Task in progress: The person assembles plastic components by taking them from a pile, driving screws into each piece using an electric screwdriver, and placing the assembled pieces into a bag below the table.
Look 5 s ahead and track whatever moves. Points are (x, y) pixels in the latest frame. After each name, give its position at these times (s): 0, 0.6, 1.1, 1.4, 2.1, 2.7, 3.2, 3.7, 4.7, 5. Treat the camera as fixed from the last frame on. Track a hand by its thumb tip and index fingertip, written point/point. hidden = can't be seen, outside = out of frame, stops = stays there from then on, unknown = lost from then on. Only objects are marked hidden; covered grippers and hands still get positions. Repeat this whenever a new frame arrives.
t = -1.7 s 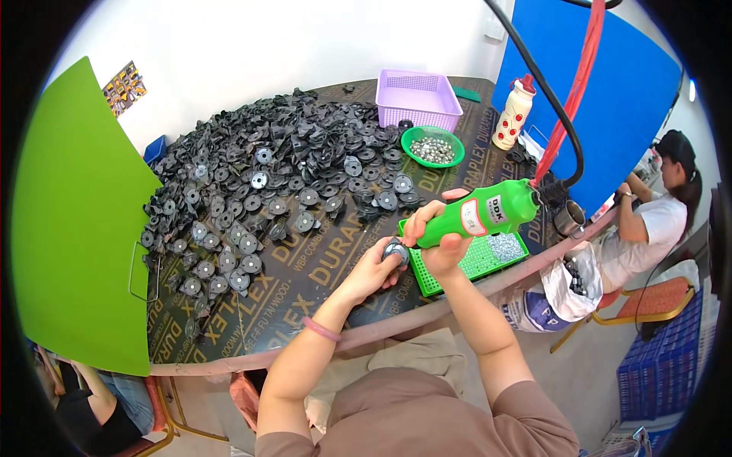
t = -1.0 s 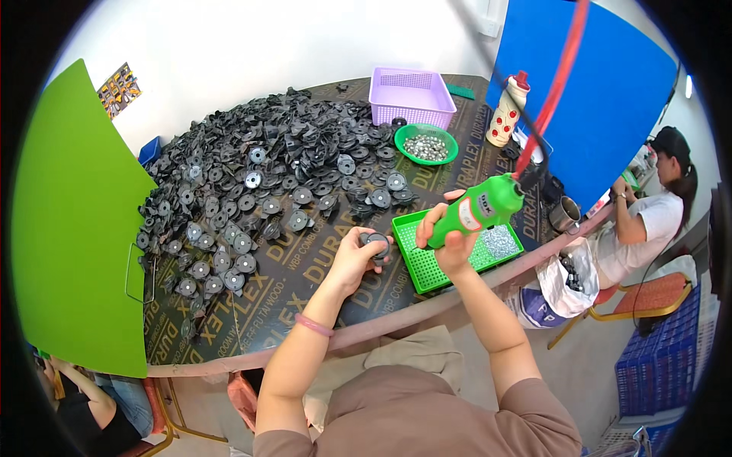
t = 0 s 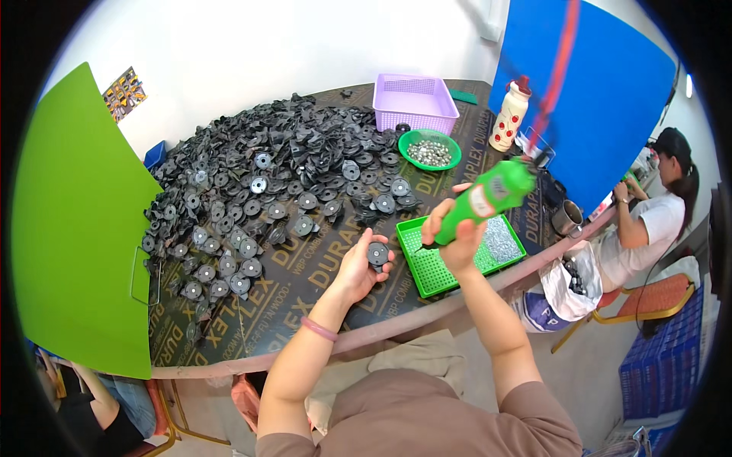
green electric screwdriver: (480, 202) (460, 210) (438, 227) (548, 257) (535, 256) (475, 202) (465, 205) (494, 203) (489, 208) (467, 205)
black plastic disc piece: hidden hidden hidden hidden hidden (328, 223) (379, 246) (388, 252) (375, 241) (381, 246)
left hand: (368, 229)/(385, 241) (376, 233)/(391, 245) (371, 236)/(382, 247) (338, 360)/(336, 352) (182, 273)/(178, 279) (338, 220)/(337, 215) (379, 241)/(381, 234) (387, 250)/(390, 239) (382, 242)/(377, 232) (387, 246)/(386, 235)
right hand: (469, 224)/(453, 190) (446, 238)/(424, 197) (426, 259)/(409, 210) (547, 289)/(528, 211) (532, 283)/(514, 218) (463, 222)/(453, 190) (450, 227)/(440, 195) (486, 226)/(463, 185) (468, 233)/(456, 191) (454, 228)/(446, 194)

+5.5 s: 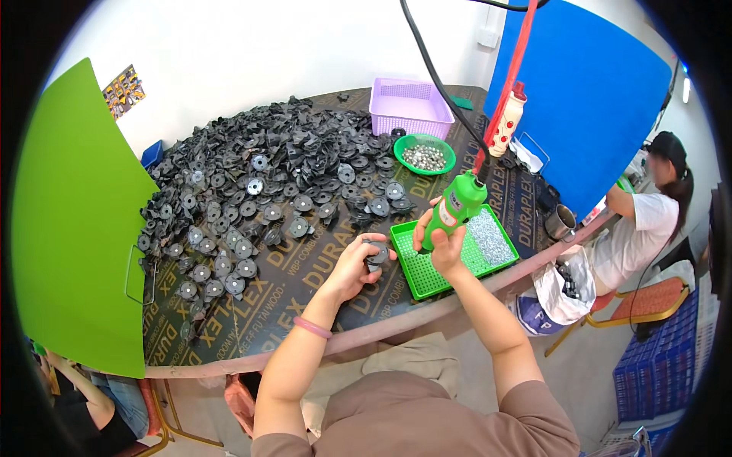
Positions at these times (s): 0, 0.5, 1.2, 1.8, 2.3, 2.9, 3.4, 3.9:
green electric screwdriver: (453, 210) (473, 216) (439, 230) (463, 211) (445, 208) (446, 206) (447, 203) (519, 240)
left hand: (375, 243)/(382, 239) (370, 235)/(384, 244) (371, 239)/(383, 247) (373, 235)/(384, 234) (369, 236)/(387, 241) (372, 240)/(392, 249) (372, 241)/(393, 250) (342, 284)/(356, 286)
right hand: (439, 233)/(434, 202) (463, 241)/(439, 201) (421, 260)/(409, 216) (447, 231)/(441, 198) (428, 233)/(423, 201) unknown

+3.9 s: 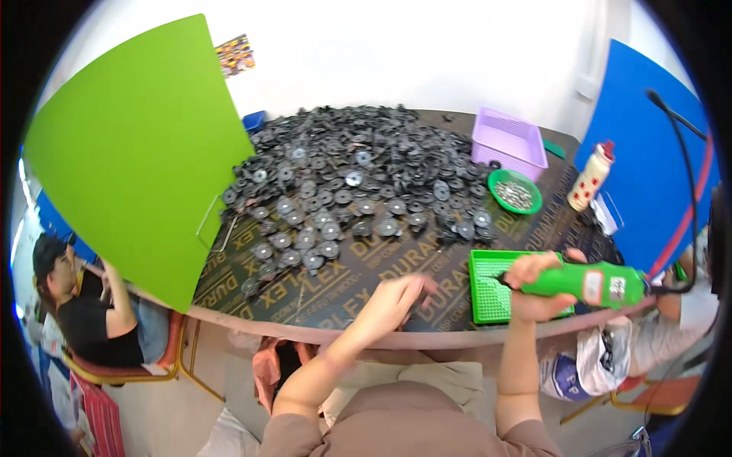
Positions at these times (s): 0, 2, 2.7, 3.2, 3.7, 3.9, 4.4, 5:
green electric screwdriver: (578, 284) (534, 244) (545, 248) (535, 243) (540, 245) (527, 241) (523, 239) (545, 241)
black plastic disc piece: hidden (437, 265) (445, 272) (445, 273) (441, 266) (442, 268) (444, 270) (448, 277)
left hand: (414, 286)/(424, 292) (439, 260)/(445, 253) (447, 270)/(454, 263) (448, 271)/(454, 263) (447, 264)/(451, 256) (447, 265)/(452, 257) (449, 270)/(454, 260) (452, 275)/(457, 269)
right hand: (572, 306)/(569, 243) (518, 260)/(517, 232) (531, 267)/(523, 228) (517, 262)/(507, 228) (524, 260)/(523, 228) (511, 256)/(511, 227) (506, 256)/(506, 229) (532, 257)/(523, 221)

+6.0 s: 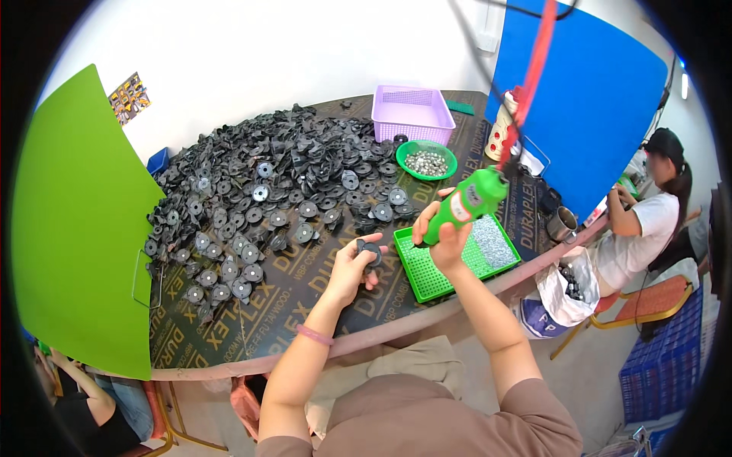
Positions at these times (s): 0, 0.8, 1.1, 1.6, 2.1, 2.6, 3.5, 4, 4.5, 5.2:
green electric screwdriver: (463, 206) (437, 212) (438, 212) (459, 206) (450, 208) (425, 220) (513, 226) (494, 194) (466, 205) (500, 205)
black plastic disc piece: (194, 294) (194, 294) (194, 294) (194, 294) (194, 294) (194, 294) (194, 294) (168, 274) (371, 241) (380, 255)
left hand: (372, 253)/(378, 238) (354, 239)/(370, 246) (355, 240)/(370, 247) (357, 242)/(372, 249) (362, 245)/(376, 253) (357, 243)/(370, 255) (187, 308)/(185, 321) (174, 266)/(171, 271) (374, 233)/(376, 237) (380, 251)/(384, 246)
right hand: (450, 226)/(441, 193) (425, 235)/(419, 206) (425, 234)/(419, 205) (445, 229)/(435, 197) (440, 234)/(416, 199) (404, 251)/(394, 213) (514, 242)/(495, 196) (484, 209)/(472, 181) (454, 225)/(447, 196) (486, 225)/(470, 191)

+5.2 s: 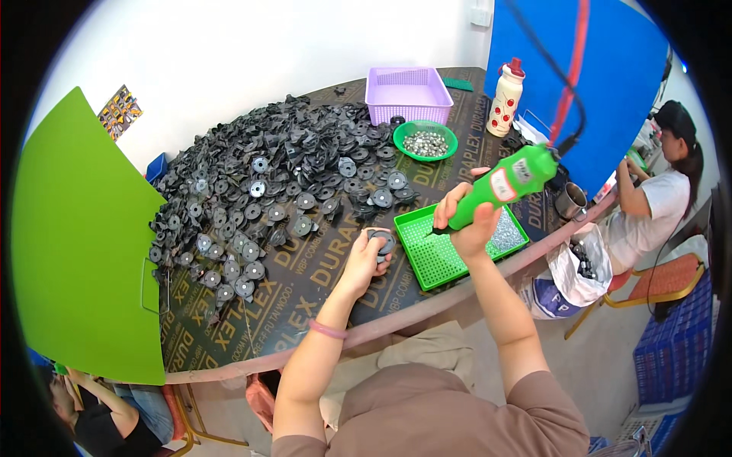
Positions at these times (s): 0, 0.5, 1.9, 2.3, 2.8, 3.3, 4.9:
green electric screwdriver: (502, 185) (472, 188) (461, 190) (466, 186) (430, 193) (462, 185) (447, 189)
black plastic disc piece: (382, 242) (385, 245) (387, 246) (393, 250) (393, 254) (379, 246) (380, 251)
left hand: (381, 239)/(386, 233) (387, 243)/(392, 237) (392, 245)/(394, 231) (396, 248)/(399, 238) (397, 250)/(397, 240) (385, 239)/(381, 231) (375, 233)/(385, 236)
right hand: (488, 207)/(470, 171) (459, 212)/(440, 176) (447, 210)/(440, 179) (452, 210)/(435, 174) (419, 225)/(407, 189) (451, 210)/(442, 174) (437, 217)/(413, 183)

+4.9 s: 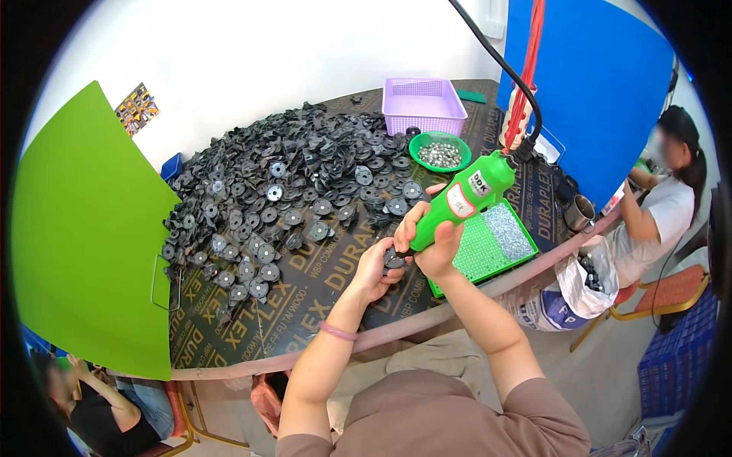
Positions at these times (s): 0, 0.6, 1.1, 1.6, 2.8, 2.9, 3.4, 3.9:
green electric screwdriver: (462, 200) (480, 205) (492, 185) (489, 189) (456, 195) (455, 195) (500, 194) (488, 195)
black plastic disc piece: hidden hidden hidden hidden (376, 236) (379, 239) (398, 248) (401, 250)
left hand: (389, 240)/(400, 244) (384, 245)/(394, 254) (264, 393)/(253, 390) (207, 254)/(195, 262) (369, 225)/(372, 220) (374, 229)/(377, 222) (397, 244)/(400, 233) (404, 246)/(407, 236)
right hand: (453, 226)/(429, 192) (482, 231)/(449, 185) (490, 198)/(472, 168) (484, 206)/(470, 177) (446, 217)/(437, 188) (444, 217)/(436, 190) (490, 216)/(469, 182) (480, 218)/(459, 183)

